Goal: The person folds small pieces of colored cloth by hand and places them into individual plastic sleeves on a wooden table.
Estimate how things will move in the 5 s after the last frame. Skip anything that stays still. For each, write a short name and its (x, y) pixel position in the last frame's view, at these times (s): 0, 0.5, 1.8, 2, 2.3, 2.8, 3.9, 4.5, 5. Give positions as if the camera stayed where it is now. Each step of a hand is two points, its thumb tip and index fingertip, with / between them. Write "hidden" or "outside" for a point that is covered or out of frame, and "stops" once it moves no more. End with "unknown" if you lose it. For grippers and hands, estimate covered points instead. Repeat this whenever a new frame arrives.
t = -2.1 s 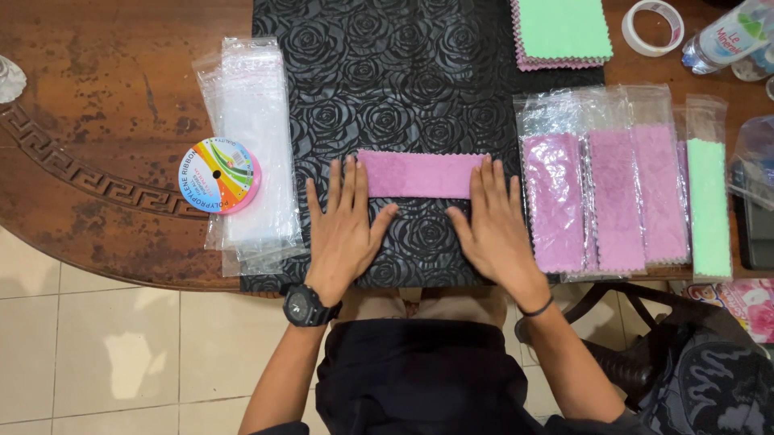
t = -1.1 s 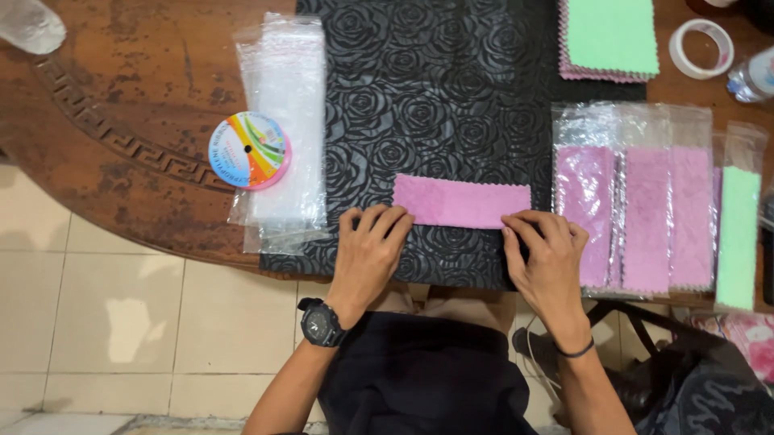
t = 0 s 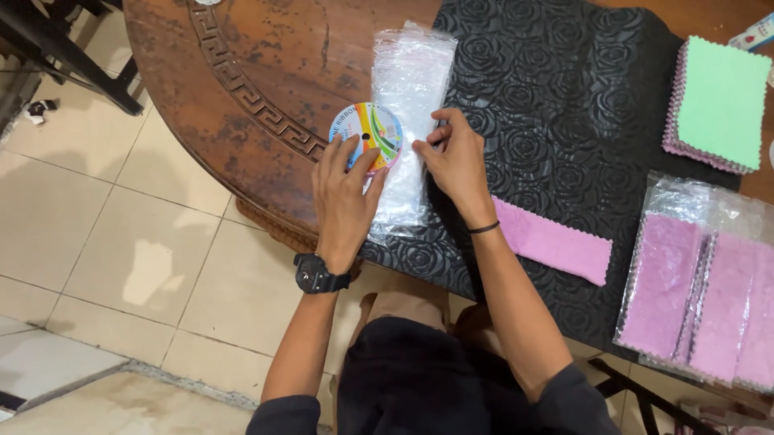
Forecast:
pink cloth with zigzag edges: (547, 240) (547, 240) (547, 240) (547, 240) (547, 240) (546, 241) (558, 239) (594, 245) (593, 261)
clear plastic sleeve: (405, 151) (443, 161) (477, 236) (472, 221) (465, 222) (462, 225) (467, 232) (491, 256) (491, 262)
left hand: (384, 170)/(377, 151) (397, 166)/(376, 137) (498, 188)/(495, 182) (488, 191)/(483, 183) (481, 195)/(476, 187) (476, 199)/(471, 192) (486, 212)/(481, 202) (528, 254)/(534, 214) (524, 267)/(540, 220)
right hand: (418, 145)/(434, 117) (455, 157)/(476, 124) (472, 299)/(473, 263) (510, 273)/(516, 239) (518, 225)/(515, 204) (510, 229)/(511, 214) (535, 228)/(531, 216) (575, 235)/(561, 225) (573, 249)/(554, 240)

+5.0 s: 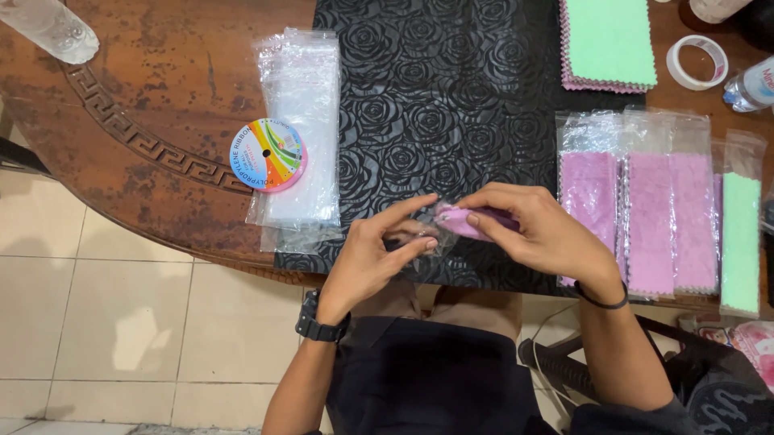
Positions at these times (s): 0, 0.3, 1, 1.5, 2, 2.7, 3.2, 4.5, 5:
pink cloth with zigzag edges: (493, 221) (494, 221) (485, 238) (481, 239) (491, 220) (478, 188) (507, 183) (494, 181) (470, 202)
clear plastic sleeve: (402, 248) (402, 248) (409, 255) (410, 256) (414, 244) (432, 215) (447, 217) (459, 225) (452, 228)
left hand: (434, 244)/(437, 194) (435, 252)/(438, 198) (441, 261)/(447, 212) (446, 258)/(451, 212) (449, 250)/(450, 221) (449, 216)/(448, 197) (467, 220)/(465, 196) (462, 230)/(456, 195) (457, 229)/(459, 206)
right hand: (472, 216)/(455, 211) (473, 215)/(455, 209) (463, 233)/(448, 230) (458, 236)/(448, 231) (463, 236)/(461, 227) (513, 191)/(485, 190) (489, 194)/(504, 172) (519, 160)/(540, 118) (486, 182)/(507, 134)

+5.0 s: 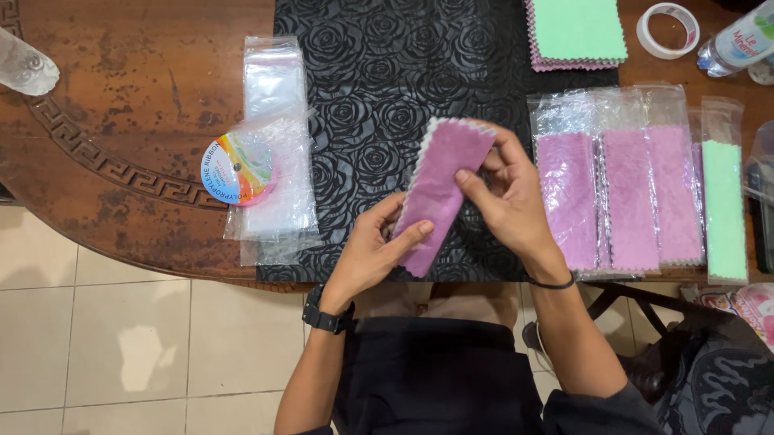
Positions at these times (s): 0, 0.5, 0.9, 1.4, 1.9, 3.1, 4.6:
pink cloth with zigzag edges: (440, 196) (423, 222) (415, 237) (413, 248) (479, 154) (658, 188) (639, 191)
clear plastic sleeve: (426, 224) (421, 224) (416, 227) (416, 235) (483, 143) (660, 170) (638, 176)
left hand: (430, 224)/(431, 201) (432, 218)/(432, 191) (431, 216)/(433, 186) (434, 215)/(430, 172) (382, 198)/(384, 153) (656, 133)/(633, 113) (509, 162)/(503, 129)
right hand: (455, 175)/(470, 124) (447, 185)/(448, 172) (447, 182)/(444, 176) (449, 189)/(429, 186) (570, 146)/(524, 132) (652, 249)/(688, 223) (624, 212)/(639, 193)

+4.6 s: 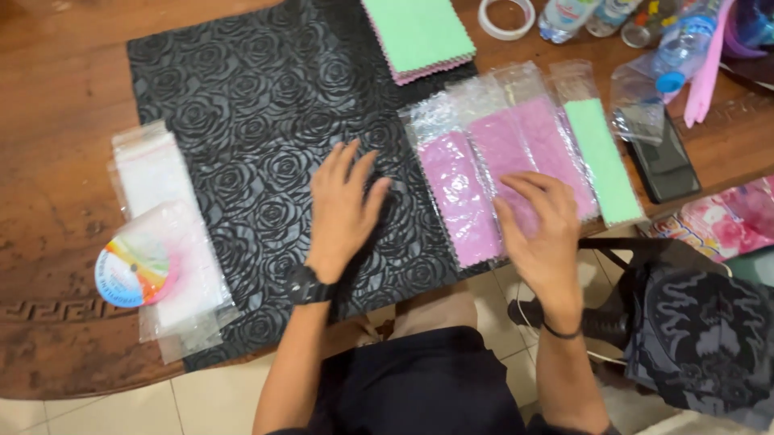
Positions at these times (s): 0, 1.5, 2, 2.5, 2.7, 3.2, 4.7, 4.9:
green cloth with grey backing: (417, 24) (402, 13) outside (295, 150) (307, 191) (327, 216) (340, 228) (344, 226)
left hand: (387, 181)/(372, 153) (316, 210)/(295, 179) (316, 209)/(295, 178) (256, 192)/(269, 167) (249, 188)/(287, 165) (284, 214)/(284, 220) (324, 230)/(312, 202) (358, 233)/(323, 200)
right hand: (494, 200)/(499, 178) (400, 46)/(405, 54) outside (284, 94)/(282, 92) (303, 129)/(295, 130) (376, 154)/(371, 149) (342, 241)/(325, 204) (334, 239)/(324, 198)

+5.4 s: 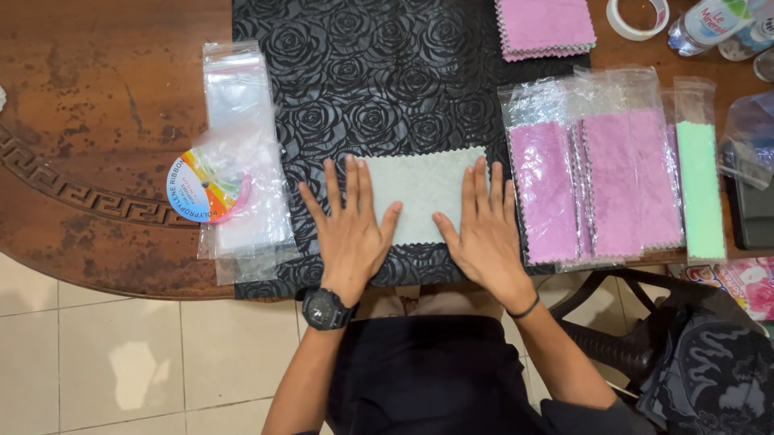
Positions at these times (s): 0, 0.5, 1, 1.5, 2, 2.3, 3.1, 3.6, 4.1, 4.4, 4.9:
green cloth with grey backing: (423, 197) (425, 195) (424, 189) (425, 184) (426, 177) (426, 176) (424, 176) (424, 176) (424, 176) (424, 176) (422, 202)
left hand: (400, 202)/(362, 161) (380, 248)/(379, 237) (372, 219)/(373, 210) (360, 178)/(365, 171) (360, 159)/(359, 162) (360, 157)/(356, 163) (416, 194)/(405, 158) (424, 210)/(393, 159) (376, 207)/(365, 176) (363, 199)/(369, 191) (371, 234)/(368, 228)
right hand: (435, 216)/(467, 170) (480, 242)/(470, 227) (486, 211)/(480, 206) (493, 168)/(483, 160) (488, 159)/(483, 154) (488, 155)/(483, 152) (414, 208)/(410, 160) (413, 214)/(435, 163) (472, 205)/(479, 171) (476, 197)/(472, 193) (465, 221)/(461, 211)

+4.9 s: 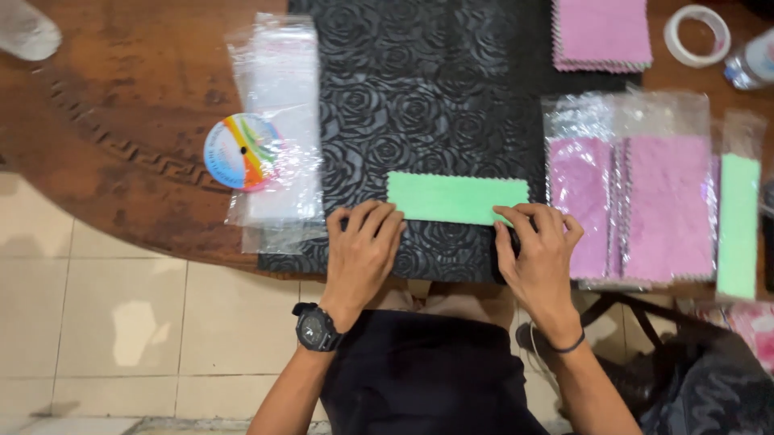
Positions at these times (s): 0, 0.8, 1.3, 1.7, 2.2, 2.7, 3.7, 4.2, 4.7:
clear plastic sleeve: hidden (275, 127) (294, 107) (332, 83) (381, 129) (368, 196) (354, 244) (362, 224) (365, 218)
left hand: (402, 223)/(400, 217) (251, 259)/(251, 253) (252, 191)/(243, 172) (261, 182)/(253, 167) (281, 158)/(272, 140) (366, 158)/(367, 152) (342, 176)/(347, 160) (349, 183)/(356, 174) (353, 177)/(369, 185)
right hand: (497, 223)/(494, 213) (306, 107)/(298, 104) (302, 81)/(304, 78) (337, 74)/(333, 71) (393, 106)/(385, 101) (400, 190)/(394, 172) (420, 209)/(411, 211) (412, 222)/(408, 214) (430, 195)/(422, 185)

